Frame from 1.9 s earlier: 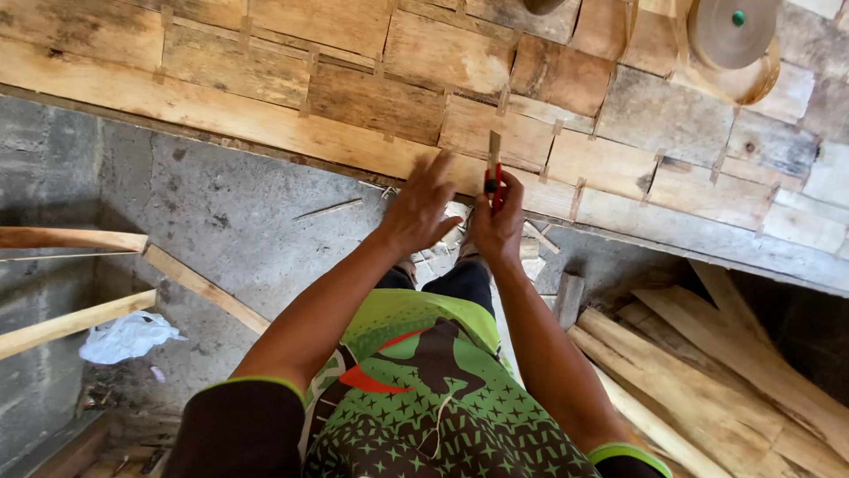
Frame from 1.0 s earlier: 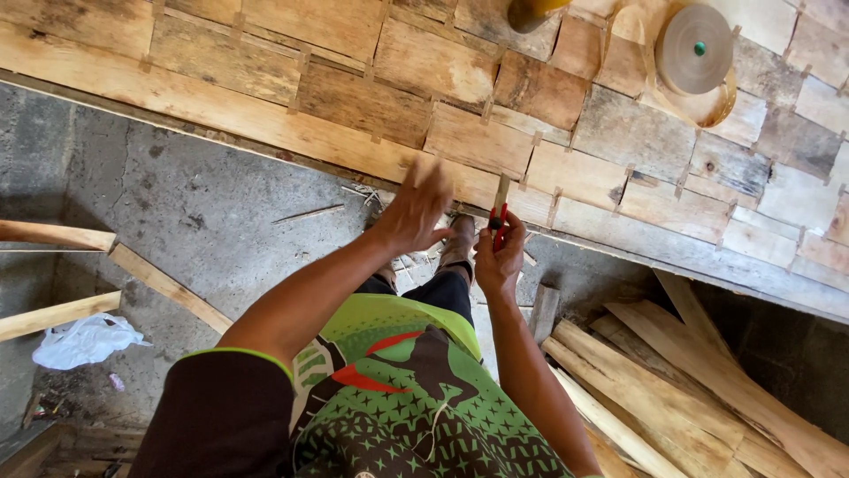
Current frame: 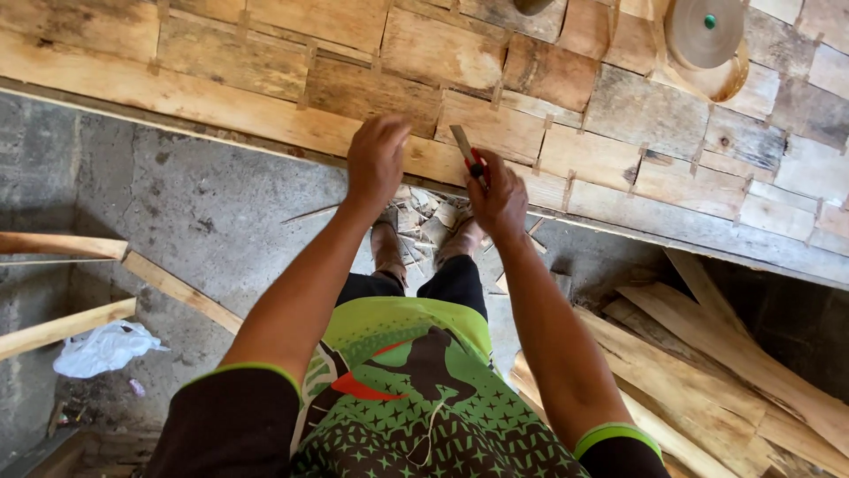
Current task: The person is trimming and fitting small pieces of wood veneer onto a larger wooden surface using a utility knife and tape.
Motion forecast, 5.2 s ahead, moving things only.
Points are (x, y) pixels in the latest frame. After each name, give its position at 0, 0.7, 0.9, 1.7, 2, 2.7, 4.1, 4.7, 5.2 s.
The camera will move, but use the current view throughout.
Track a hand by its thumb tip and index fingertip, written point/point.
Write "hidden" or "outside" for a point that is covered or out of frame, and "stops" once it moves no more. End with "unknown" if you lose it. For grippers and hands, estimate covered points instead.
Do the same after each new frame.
red utility knife: (474, 162) (473, 145) (469, 140) (468, 141) (466, 143) (462, 143) (461, 157) (459, 145) (458, 147)
left hand: (406, 137)/(407, 131) (450, 111)/(425, 39) (447, 107)/(427, 44) (447, 100)/(427, 41) (446, 100)/(425, 41) stops
right hand: (471, 177)/(479, 153) (475, 152)/(476, 133) (480, 150)/(473, 129) (486, 155)/(472, 130) (487, 154)/(470, 131) (478, 160)/(468, 132) (472, 174)/(467, 148) (472, 164)/(465, 134) (469, 165)/(461, 136)

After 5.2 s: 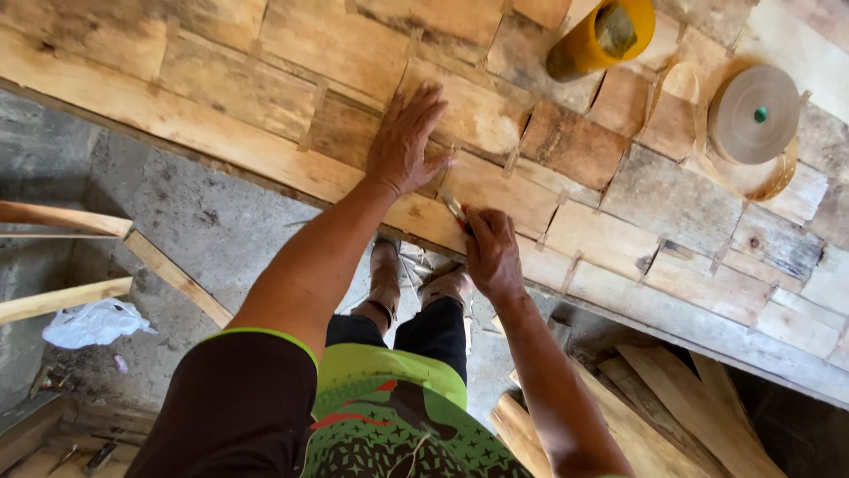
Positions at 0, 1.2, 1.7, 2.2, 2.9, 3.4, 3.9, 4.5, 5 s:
red utility knife: (462, 218) (461, 213) (466, 215) (463, 215) (461, 217) (458, 218) (457, 215) (449, 240) (480, 266)
left hand: (454, 159)/(443, 97) (456, 161)/(441, 96) (455, 161)/(441, 97) (453, 160)/(442, 98) (451, 163)/(441, 103) (452, 163)/(442, 102) (450, 160)/(440, 99) (452, 158)/(435, 97) (419, 160)/(416, 154)
right hand: (470, 237)/(466, 208) (472, 229)/(468, 202) (480, 230)/(470, 203) (477, 237)/(469, 207) (471, 235)/(465, 204) (470, 238)/(464, 210) (469, 238)/(464, 209) (464, 263)/(454, 237) (481, 279)/(488, 254)

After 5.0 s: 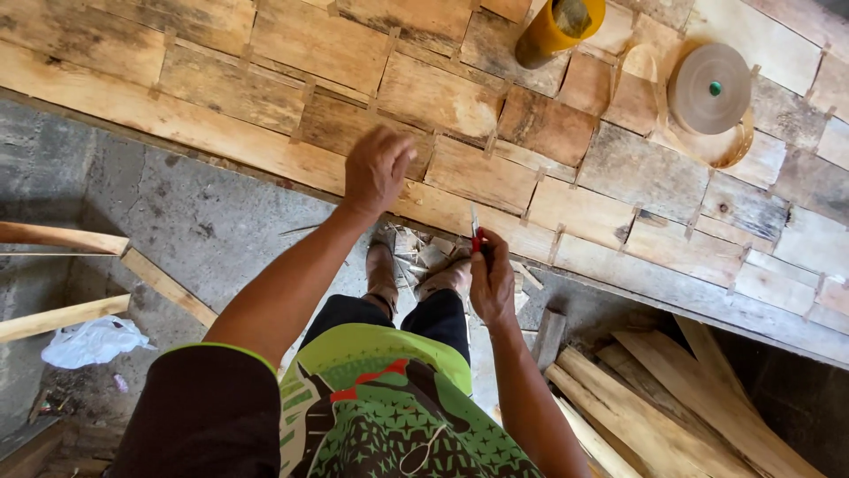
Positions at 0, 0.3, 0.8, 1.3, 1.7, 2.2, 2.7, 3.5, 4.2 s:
red utility knife: (476, 242) (466, 223) (423, 191) (419, 267) (475, 293) (507, 292) (515, 305) (495, 299) (518, 297)
left hand: (412, 149)/(410, 144) (413, 195)/(414, 194) (373, 222)/(367, 214) (382, 215)/(366, 189) (422, 291)/(419, 282) (476, 280)/(467, 271) (460, 246)/(439, 189) (451, 247)/(434, 184) (445, 254)/(437, 190)
right hand: (478, 254)/(482, 230) (446, 222)/(460, 216) (420, 198)/(432, 194) (405, 272)/(405, 260) (460, 294)/(461, 290) (488, 284)/(489, 285) (497, 302)/(510, 296) (480, 302)/(487, 290) (505, 298)/(513, 290)

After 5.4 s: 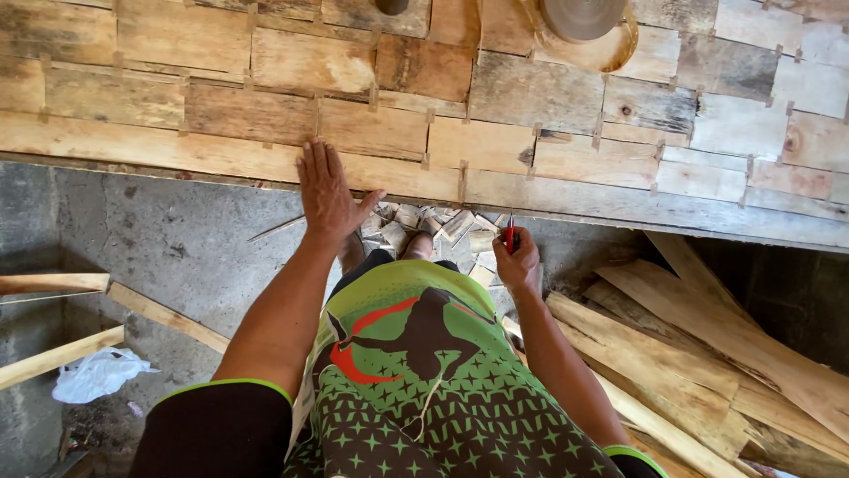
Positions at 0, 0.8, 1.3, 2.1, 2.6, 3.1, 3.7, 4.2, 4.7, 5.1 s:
red utility knife: (511, 239) (583, 189) (567, 137) (572, 140) (570, 137) (563, 140) (395, 177) (228, 171) (197, 168) (189, 165)
left hand: (385, 190)/(324, 141) (491, 241)/(486, 172) (496, 249)/(496, 180) (506, 251)/(498, 180) (449, 223)/(417, 170) (357, 200)/(310, 164) (238, 177)/(203, 145) (242, 194)/(248, 195) (221, 187)/(227, 188) (219, 194)/(224, 195)
right hand: (495, 239)/(502, 233) (572, 191)/(586, 187) (546, 148)/(569, 150) (549, 149)/(573, 149) (551, 146)/(575, 147) (549, 143)/(564, 147) (378, 181)/(382, 185) (212, 184)/(215, 176) (185, 181)/(187, 170) (173, 187)/(164, 173)

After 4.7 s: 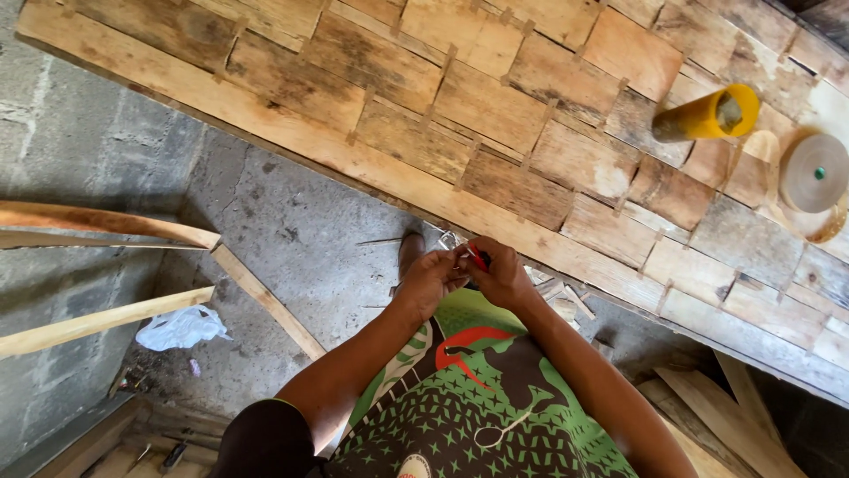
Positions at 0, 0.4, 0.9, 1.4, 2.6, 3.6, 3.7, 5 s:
red utility knife: (476, 256) (479, 257) (479, 259) (475, 257) (685, 236) (721, 227) (724, 237) (679, 188)
left hand: (451, 255)/(455, 257) (455, 265)/(453, 264) (454, 266)/(455, 256) (447, 266)/(444, 242) (573, 294)/(586, 243) (645, 252)/(648, 195) (647, 243)/(651, 186) (642, 248)/(648, 207)
right hand: (463, 264)/(462, 253) (459, 270)/(449, 253) (463, 265)/(454, 253) (465, 270)/(468, 257) (666, 229)/(679, 226) (704, 239)/(711, 224) (708, 244)/(712, 230) (678, 196)/(680, 179)

